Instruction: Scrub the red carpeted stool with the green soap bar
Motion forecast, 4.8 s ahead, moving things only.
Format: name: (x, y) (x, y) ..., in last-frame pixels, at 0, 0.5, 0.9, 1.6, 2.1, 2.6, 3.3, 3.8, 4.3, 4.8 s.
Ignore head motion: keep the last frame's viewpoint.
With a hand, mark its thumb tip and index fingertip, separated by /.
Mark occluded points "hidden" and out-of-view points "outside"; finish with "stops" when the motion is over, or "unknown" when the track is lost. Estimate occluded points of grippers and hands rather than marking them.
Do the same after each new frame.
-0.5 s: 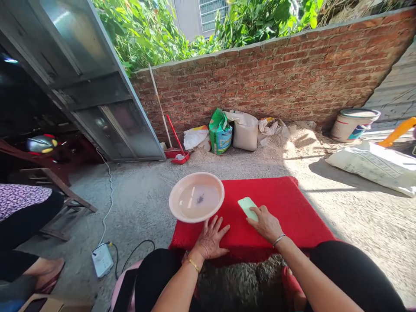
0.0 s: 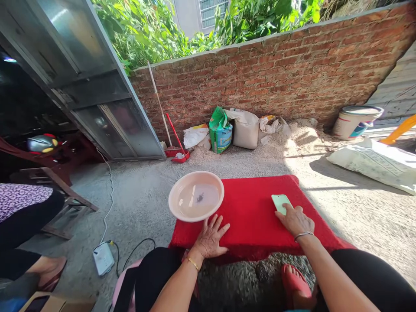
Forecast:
light green soap-bar-shaped scrubber: (282, 205) (249, 216) (273, 208) (275, 210) (281, 210) (237, 219) (241, 207) (244, 203) (259, 201) (262, 202)
right hand: (276, 209)/(282, 205) (252, 227)/(252, 218) (270, 218)/(274, 211) (271, 220)/(275, 213) (277, 219)/(281, 212) (241, 230)/(241, 221) (242, 216)/(244, 209) (244, 213)/(246, 206) (254, 208)/(259, 203) (257, 209)/(262, 203)

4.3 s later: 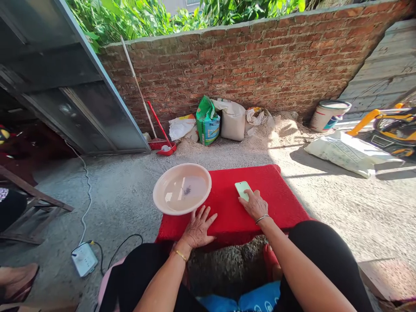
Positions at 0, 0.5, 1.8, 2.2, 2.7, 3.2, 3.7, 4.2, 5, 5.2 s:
light green soap-bar-shaped scrubber: (244, 191) (247, 191) (246, 192) (232, 196) (249, 191) (266, 191) (268, 191) (267, 193) (262, 192) (240, 197)
right hand: (240, 198)/(244, 192) (243, 198)/(247, 193) (243, 199)/(247, 193) (232, 204)/(235, 198) (246, 197)/(250, 192) (260, 195)/(265, 191) (262, 196)/(268, 192) (263, 199)/(269, 194) (258, 199)/(263, 194) (241, 207)/(243, 199)

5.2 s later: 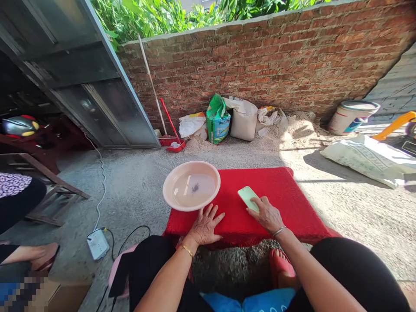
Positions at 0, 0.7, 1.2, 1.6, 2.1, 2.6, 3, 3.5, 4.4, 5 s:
light green soap-bar-shaped scrubber: (250, 198) (235, 196) (255, 191) (255, 190) (263, 188) (248, 190) (235, 195) (242, 190) (263, 182) (270, 182)
right hand: (250, 208)/(252, 201) (237, 205)/(238, 198) (253, 199)/(257, 192) (252, 199)/(255, 192) (258, 195)/(264, 190) (248, 199)/(251, 192) (236, 206)/(238, 198) (240, 200)/(243, 193) (260, 187)/(264, 183) (265, 188)/(269, 183)

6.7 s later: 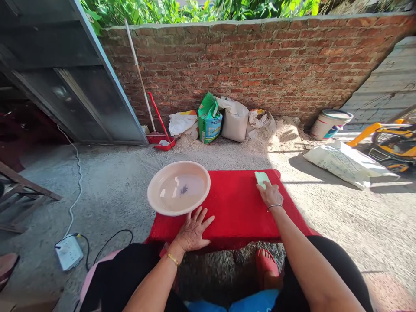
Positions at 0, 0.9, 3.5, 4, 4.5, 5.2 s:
light green soap-bar-shaped scrubber: (263, 180) (280, 183) (277, 200) (278, 199) (261, 214) (247, 223)
left hand: (210, 243)/(213, 218) (210, 243)/(213, 218) (208, 245)/(212, 225) (203, 243)/(212, 226) (206, 242)/(213, 225) (177, 240)/(175, 242)
right hand: (257, 184)/(262, 182) (277, 188)/(282, 186) (275, 207)/(277, 201) (275, 207)/(280, 201) (263, 224)/(265, 212) (247, 233)/(249, 221)

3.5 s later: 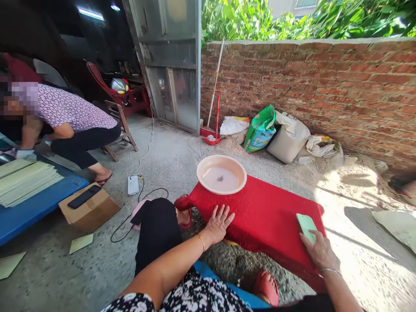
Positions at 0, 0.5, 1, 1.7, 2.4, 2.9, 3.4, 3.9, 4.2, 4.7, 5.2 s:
light green soap-bar-shaped scrubber: (307, 228) (310, 227) (284, 229) (267, 227) (229, 241) (222, 242) (225, 250) (224, 245) (220, 233) (218, 232) (223, 238)
left hand: (225, 227)/(234, 214) (222, 222)/(234, 214) (224, 222)/(235, 213) (206, 207)/(203, 209) (206, 201)/(206, 201) stops
right hand: (302, 232)/(307, 229) (302, 232)/(311, 231) (283, 237)/(289, 230) (264, 235)/(270, 228) (229, 252)/(229, 242) (225, 254)/(224, 240) (228, 265)/(227, 250) (227, 257)/(227, 243) (221, 246)/(221, 231) (218, 245)/(219, 231) (227, 250)/(224, 236)

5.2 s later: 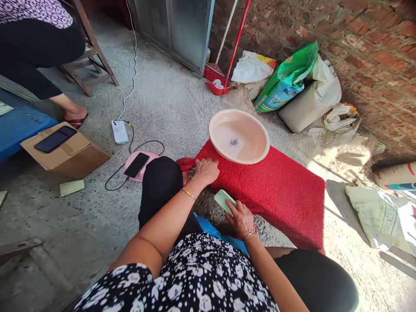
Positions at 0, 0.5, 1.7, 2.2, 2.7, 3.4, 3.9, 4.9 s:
light green soap-bar-shaped scrubber: (226, 202) (230, 216) (233, 210) (259, 161) (233, 136) (276, 169) (263, 177) (259, 182)
right hand: (228, 212)/(227, 200) (236, 227)/(230, 216) (239, 224)/(234, 213) (260, 175)/(261, 161) (234, 147)/(238, 142) (269, 174)/(274, 172) (259, 182)/(266, 178) (252, 188)/(258, 183)

